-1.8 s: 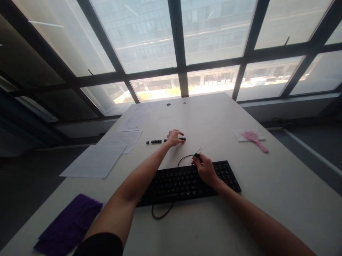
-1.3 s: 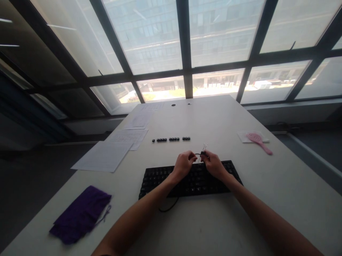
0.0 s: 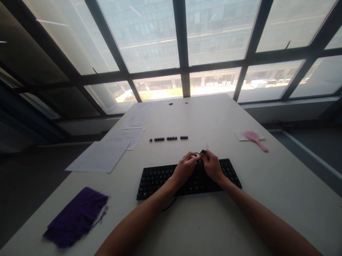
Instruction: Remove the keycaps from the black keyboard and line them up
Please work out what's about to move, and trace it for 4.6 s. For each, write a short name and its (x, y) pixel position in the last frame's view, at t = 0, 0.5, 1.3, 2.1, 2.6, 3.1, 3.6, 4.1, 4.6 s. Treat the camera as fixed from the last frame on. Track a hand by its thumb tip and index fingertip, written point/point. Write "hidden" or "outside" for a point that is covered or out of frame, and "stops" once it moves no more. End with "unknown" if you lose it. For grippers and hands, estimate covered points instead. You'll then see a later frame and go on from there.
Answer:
black keycap: (198, 159) (200, 156) (191, 142) (191, 136) stops
left hand: (197, 163)/(202, 159) (199, 162)/(203, 158) (191, 143)/(192, 142) (190, 134)/(191, 134) (192, 138)/(192, 138) (190, 138)/(193, 133) (190, 138)/(192, 133) (187, 139)/(189, 131) (187, 139)/(188, 133)

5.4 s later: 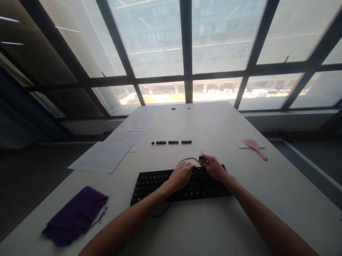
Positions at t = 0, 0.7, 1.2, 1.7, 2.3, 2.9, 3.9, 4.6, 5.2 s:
wire keycap puller: (201, 157) (201, 161) (207, 158) (206, 157) (206, 156) (212, 155) (203, 163) (211, 157) (212, 156)
black keycap: hidden hidden (202, 165) (201, 163) (195, 143) stops
left hand: (193, 170)/(198, 168) (200, 171)/(202, 169) (200, 168)/(202, 163) (200, 168)/(204, 167) (196, 145)/(198, 140) (196, 143)/(197, 138) (200, 170)/(203, 168) (204, 166)/(206, 163) (205, 161)/(205, 164)
right hand: (201, 160)/(200, 164) (202, 163)/(202, 168) (204, 159)/(203, 162) (204, 159)/(204, 164) (205, 158)/(203, 163) (210, 155)/(206, 160) (204, 164)/(203, 169) (209, 158)/(207, 162) (210, 157)/(209, 162)

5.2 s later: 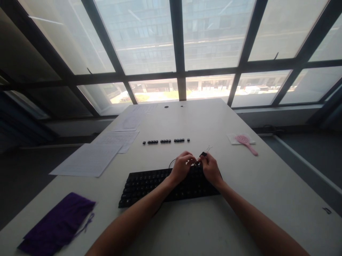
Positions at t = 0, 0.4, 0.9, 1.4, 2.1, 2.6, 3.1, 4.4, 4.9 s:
wire keycap puller: (204, 154) (204, 153) (204, 153) (204, 153) (203, 153) (203, 153) (203, 153) (196, 162) (204, 154)
black keycap: (197, 162) (199, 158) (192, 143) (191, 139) stops
left hand: (196, 160)/(197, 163) (197, 164)/(202, 163) (192, 145)/(193, 143) (192, 141)/(192, 136) (191, 140)/(193, 133) (191, 140)/(193, 134) (190, 140)/(192, 134) (196, 167)/(199, 166) (198, 164)/(200, 161)
right hand: (202, 156)/(200, 160) (203, 154)/(202, 159) (203, 154)/(201, 158) (203, 153)/(200, 159) (202, 154)/(199, 159) (202, 154)/(199, 159) (202, 154)/(199, 159) (199, 162)/(199, 167) (202, 156)/(201, 160)

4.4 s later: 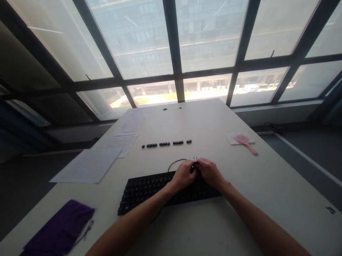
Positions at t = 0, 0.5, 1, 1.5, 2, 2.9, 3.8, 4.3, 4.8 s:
black keyboard: (172, 191) (172, 191) (172, 191) (172, 191) (172, 191) (172, 191) (194, 184) (198, 185) (198, 185)
wire keycap puller: (196, 164) (203, 156) (203, 156) (204, 155) (204, 154) (203, 155) (217, 152) (147, 170) (138, 180)
black keycap: hidden (198, 163) (199, 162) (195, 144) stops
left hand: (195, 170)/(198, 169) (198, 167)/(199, 163) (198, 168)/(203, 166) (197, 145)/(198, 141) (195, 142)/(196, 135) (186, 141)/(188, 132) (142, 189)/(144, 179) (142, 189)/(144, 180) (140, 190)/(141, 182)
right hand: (198, 164)/(199, 169) (201, 158)/(200, 162) (202, 158)/(202, 163) (204, 156)/(202, 161) (202, 156)/(201, 162) (202, 157)/(200, 162) (214, 153)/(214, 158) (144, 173)/(145, 178) (138, 183)/(140, 189)

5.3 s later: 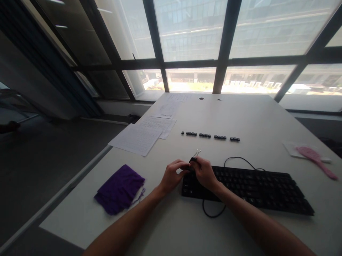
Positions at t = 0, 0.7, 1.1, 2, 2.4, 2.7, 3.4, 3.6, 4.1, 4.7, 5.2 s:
wire keycap puller: (193, 159) (194, 157) (196, 155) (196, 156) (197, 156) (195, 159) (194, 162) (196, 160) (199, 158) (200, 155) (204, 155)
black keycap: (189, 168) (190, 165) (182, 156) (181, 135) stops
black keycap: hidden hidden hidden hidden hidden hidden hidden (193, 169) (195, 166) (196, 164) (186, 147)
left hand: (189, 170)/(190, 167) (187, 169)/(192, 165) (182, 157)/(184, 155) (182, 135)/(182, 133) (180, 137)/(179, 137) (182, 156)/(181, 165) (192, 173)/(193, 168) (191, 169)/(193, 166) (190, 168)/(194, 166) (193, 166)/(196, 165) (186, 147)/(186, 145)
right hand: (191, 161)/(192, 167) (192, 160)/(193, 165) (194, 156)/(193, 162) (193, 158)/(192, 163) (196, 157)/(195, 163) (194, 162)/(194, 167) (195, 164)/(196, 170) (195, 162)/(196, 168) (197, 160)/(196, 164) (199, 158)/(197, 162) (202, 156)/(199, 161)

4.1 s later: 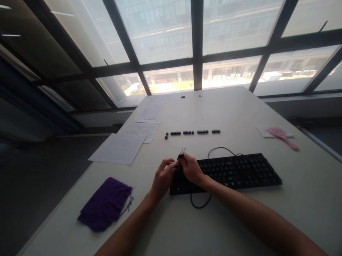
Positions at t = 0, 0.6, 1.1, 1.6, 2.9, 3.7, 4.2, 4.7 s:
wire keycap puller: (181, 156) (183, 153) (186, 152) (184, 153) (183, 154) (187, 153) (187, 154) (179, 164)
black keycap: (177, 165) (179, 162) (170, 148) (170, 140) (168, 137) stops
left hand: (175, 168)/(178, 165) (177, 165)/(180, 164) (171, 148)/(170, 146) (172, 141)/(172, 140) (168, 138)/(169, 135) (164, 140)/(160, 134) (165, 139)/(160, 133) (176, 169)/(181, 165)
right hand: (180, 159)/(179, 163) (182, 156)/(181, 160) (184, 153)/(182, 159) (182, 155)/(181, 161) (182, 155)/(180, 161) (186, 155)/(186, 161) (185, 157)/(185, 162) (179, 167)/(178, 170)

